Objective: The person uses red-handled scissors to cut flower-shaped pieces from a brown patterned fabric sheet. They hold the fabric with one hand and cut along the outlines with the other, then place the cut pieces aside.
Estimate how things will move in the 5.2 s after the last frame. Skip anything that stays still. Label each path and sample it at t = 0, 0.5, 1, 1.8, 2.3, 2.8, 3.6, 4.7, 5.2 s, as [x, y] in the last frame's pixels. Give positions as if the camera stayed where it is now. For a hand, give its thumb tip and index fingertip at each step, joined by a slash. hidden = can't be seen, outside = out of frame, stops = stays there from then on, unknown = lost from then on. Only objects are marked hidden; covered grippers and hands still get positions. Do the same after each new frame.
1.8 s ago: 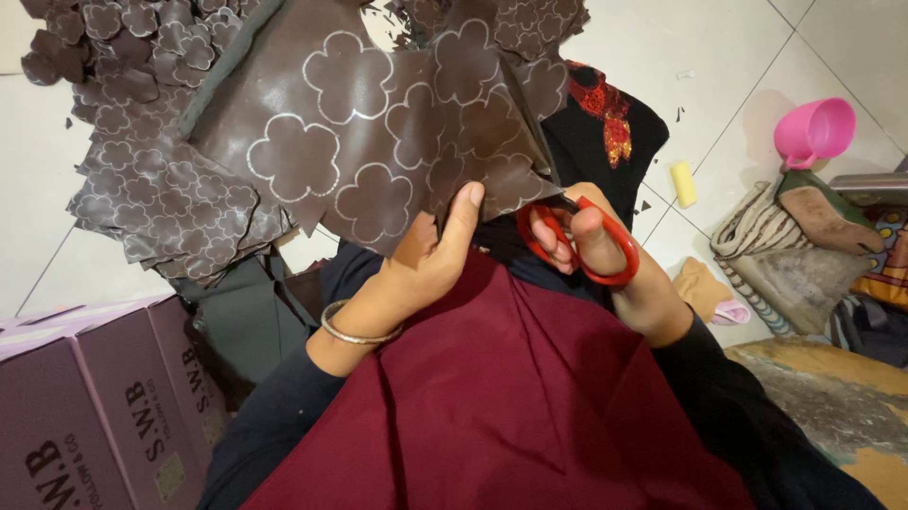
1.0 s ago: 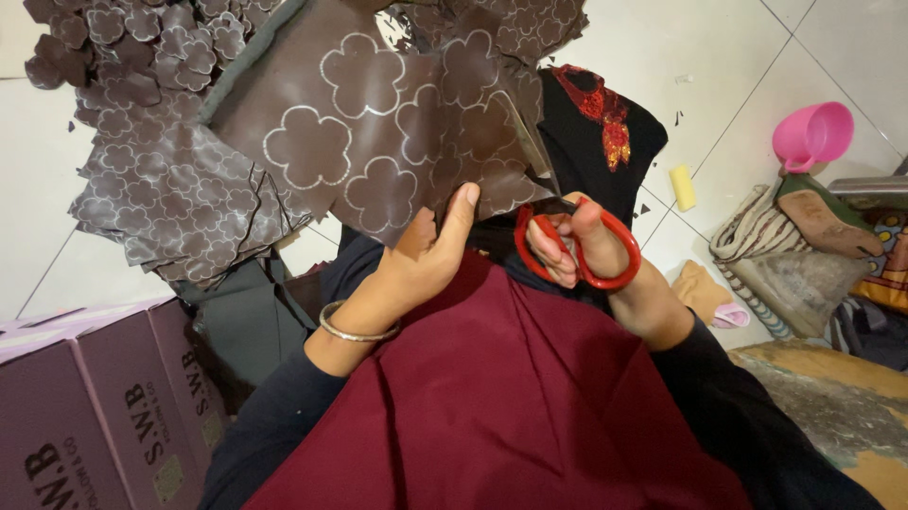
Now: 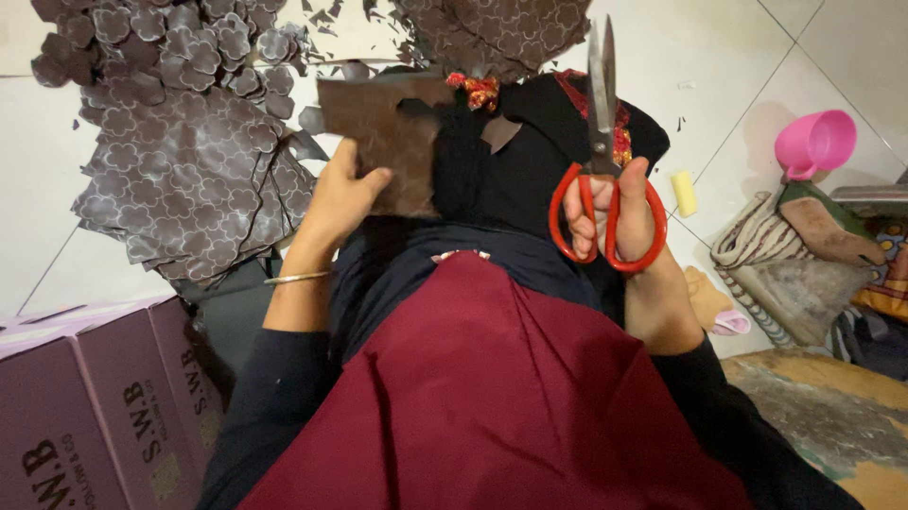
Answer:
red-handled scissors: [602, 159] [602, 161] [591, 174] [532, 213] [529, 216] [530, 222] [530, 227] [545, 228] [546, 227]
brown flower-patterned fabric sheet: [386, 139] [343, 136] stops
small brown fabric flower piece: [499, 132] [501, 131] [487, 104] [478, 162] [476, 168] [476, 173] [472, 176] [480, 196] [479, 204]
left hand: [394, 164]/[373, 148] [492, 177]/[499, 161] [489, 128]/[490, 105] [489, 183]/[486, 154] [489, 177]/[485, 170] [489, 183]/[485, 176] [485, 179]/[479, 181] [497, 205]/[494, 214] [497, 210]/[484, 217]
right hand: [649, 159]/[579, 217] [646, 171]/[576, 219] [613, 183]/[557, 218] [553, 266]/[497, 223] [556, 271]/[494, 233] [554, 254]/[510, 238] [572, 269]/[503, 229] [591, 272]/[515, 238] [598, 278]/[543, 258]

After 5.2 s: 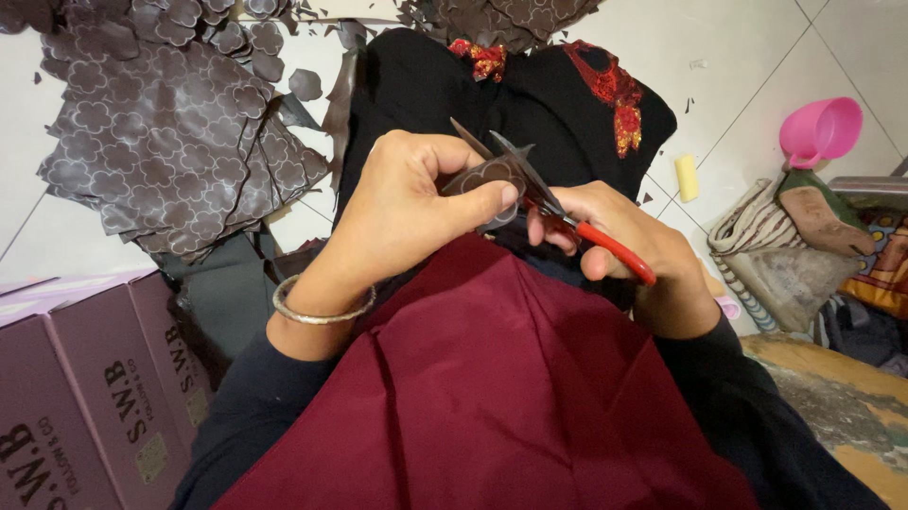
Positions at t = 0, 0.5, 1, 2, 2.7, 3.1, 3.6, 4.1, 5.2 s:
red-handled scissors: [553, 210] [553, 207] [549, 206] [550, 207] [583, 139] [592, 129] [540, 168] [537, 179] [553, 182]
small brown fabric flower piece: [490, 184] [486, 170] [484, 169] [479, 173] [505, 173] [522, 146] [491, 120] [495, 127] [484, 117]
left hand: [506, 191]/[491, 197] [509, 175]/[490, 195] [503, 170]/[484, 190] [498, 177]/[483, 184] [512, 183]/[503, 171] [528, 138]/[520, 132] [508, 126]/[495, 107] [512, 133]/[503, 114] [503, 134]/[494, 116]
right hand: [609, 266]/[546, 242] [620, 258]/[539, 249] [618, 254]/[555, 245] [606, 252]/[562, 251] [538, 188]/[530, 157] [544, 169]/[534, 163] [557, 220]/[508, 185] [555, 230]/[504, 198] [576, 228]/[550, 222]

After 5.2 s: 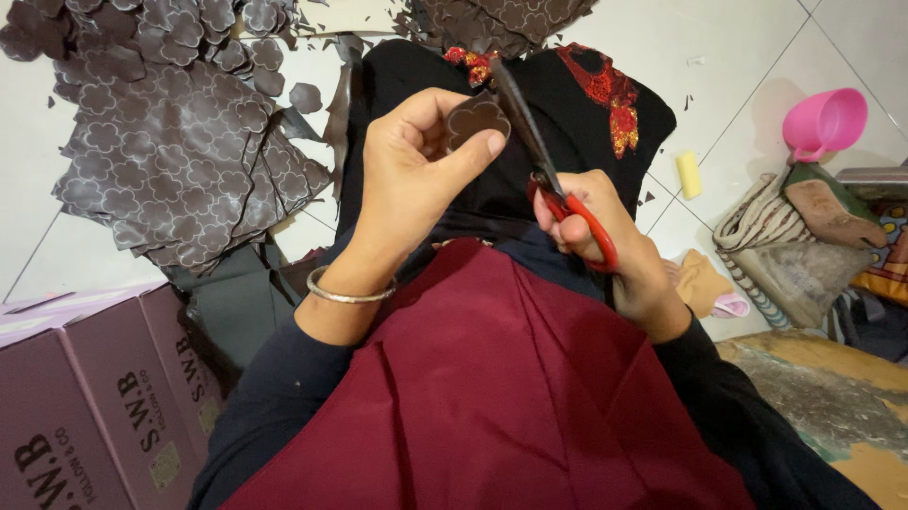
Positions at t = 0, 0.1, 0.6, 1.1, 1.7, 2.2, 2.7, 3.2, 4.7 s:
red-handled scissors: [550, 184] [559, 170] [551, 187] [555, 190] [558, 192] [557, 192] [554, 187] [552, 184] [569, 143]
small brown fabric flower piece: [478, 123] [478, 121] [493, 151] [493, 150] [489, 140] [487, 141] [495, 137] [500, 134] [301, 86]
left hand: [497, 139]/[488, 122] [494, 132]/[492, 125] [507, 148]/[499, 162] [509, 150]/[498, 165] [508, 142]/[493, 155] [508, 142]/[484, 163] [512, 137]/[496, 151] [517, 134]/[504, 148] [308, 61]/[317, 59]
right hand: [574, 229]/[550, 224] [602, 223]/[538, 213] [595, 235]/[529, 215] [602, 236]/[556, 228] [607, 242]/[559, 229] [611, 235]/[568, 229] [607, 240]/[541, 213] [608, 238]/[557, 239] [595, 150]/[559, 198]

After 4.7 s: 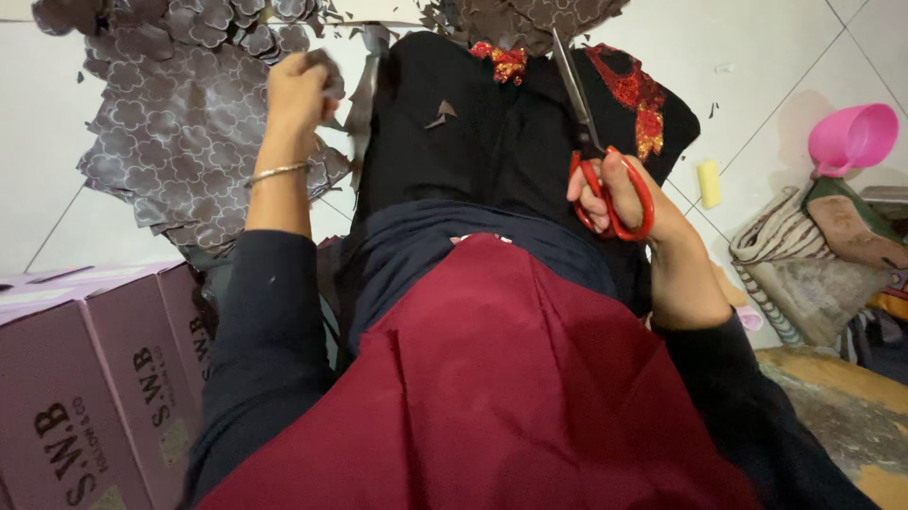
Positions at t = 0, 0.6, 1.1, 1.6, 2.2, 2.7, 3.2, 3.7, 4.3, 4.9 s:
red-handled scissors: [590, 144] [586, 149] [575, 147] [625, 127] [683, 123] [688, 124] [645, 137] [642, 137] [738, 109] [698, 109]
brown flower-patterned fabric sheet: [362, 102] [362, 102] [423, 67] [571, 99] [554, 150] [494, 93] [478, 84] [483, 101] [516, 116] [455, 72]
left hand: [334, 49]/[342, 48] [407, 49]/outside [398, 86]/[404, 54] [523, 189]/[542, 154] [496, 196]/[510, 164] [481, 142]/[487, 113] [503, 169]/[506, 138] [522, 207]/[539, 169] [400, 246]/[466, 101] [447, 127]/[454, 100]
right hand: [617, 153]/[576, 200] [614, 146]/[567, 199] [583, 146]/[547, 188] [568, 164]/[549, 140] [614, 158]/[613, 110] [630, 148]/[610, 113] [577, 169]/[588, 139] [565, 184]/[569, 166] [653, 137]/[672, 104] [639, 137]/[629, 109]

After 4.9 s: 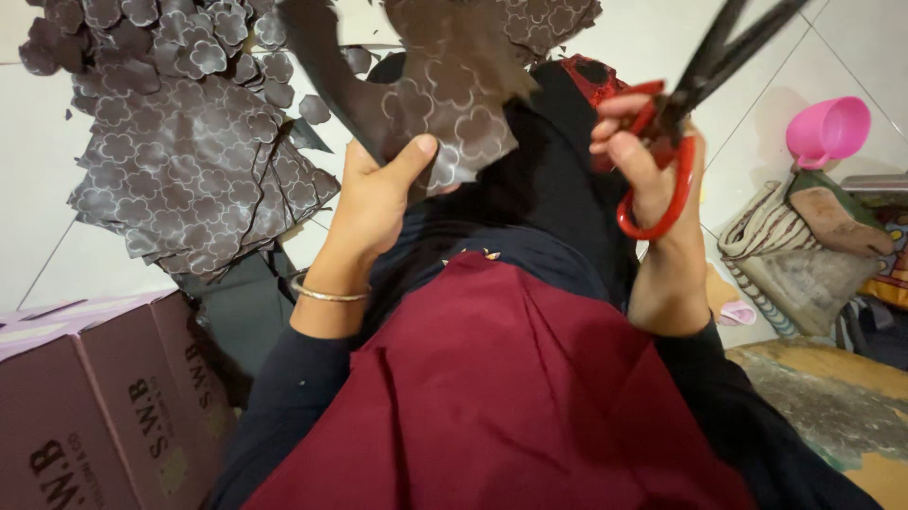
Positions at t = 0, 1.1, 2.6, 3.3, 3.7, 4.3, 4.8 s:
red-handled scissors: [672, 113] [545, 213] [561, 218] [564, 219] [564, 219] [538, 194] [560, 227]
brown flower-patterned fabric sheet: [433, 92] [424, 100] [442, 112] [446, 112] [450, 110] [469, 61] [414, 59]
left hand: [432, 143]/[436, 117] [481, 163]/[480, 146] [494, 175]/[484, 127] [499, 177]/[497, 142] [501, 174]/[480, 89] [475, 121]/[460, 79] [410, 90]/[412, 56]
right hand: [618, 143]/[607, 116] [580, 267]/[538, 247] [628, 265]/[564, 259] [613, 252]/[573, 258] [591, 235]/[567, 256] [578, 240]/[529, 245] [618, 269]/[552, 264]

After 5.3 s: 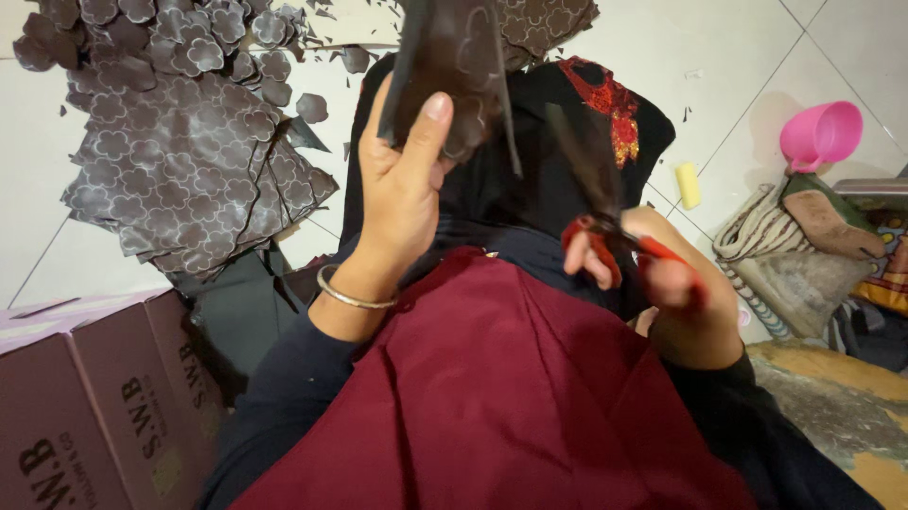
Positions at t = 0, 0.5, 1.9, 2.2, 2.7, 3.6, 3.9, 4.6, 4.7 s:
red-handled scissors: [606, 224] [578, 224] [567, 233] [564, 238] [562, 236] [553, 233] [550, 232] [550, 212] [555, 220]
brown flower-patterned fabric sheet: [451, 68] [489, 75] [523, 83] [522, 86] [521, 92] [521, 98] [525, 105] [504, 27] [504, 27]
left hand: [439, 99]/[447, 60] [471, 124]/[478, 101] [507, 179]/[509, 159] [508, 181]/[506, 162] [507, 179]/[505, 161] [506, 180]/[510, 154] [512, 191]/[513, 174] [486, 147]/[476, 92] [474, 141]/[447, 68]
right hand: [676, 260]/[574, 255] [629, 260]/[570, 265] [636, 277]/[562, 275] [626, 284]/[566, 274] [617, 283]/[575, 281] [600, 273]/[562, 275] [608, 264]/[554, 272] [597, 242]/[527, 255] [602, 251]/[522, 257]

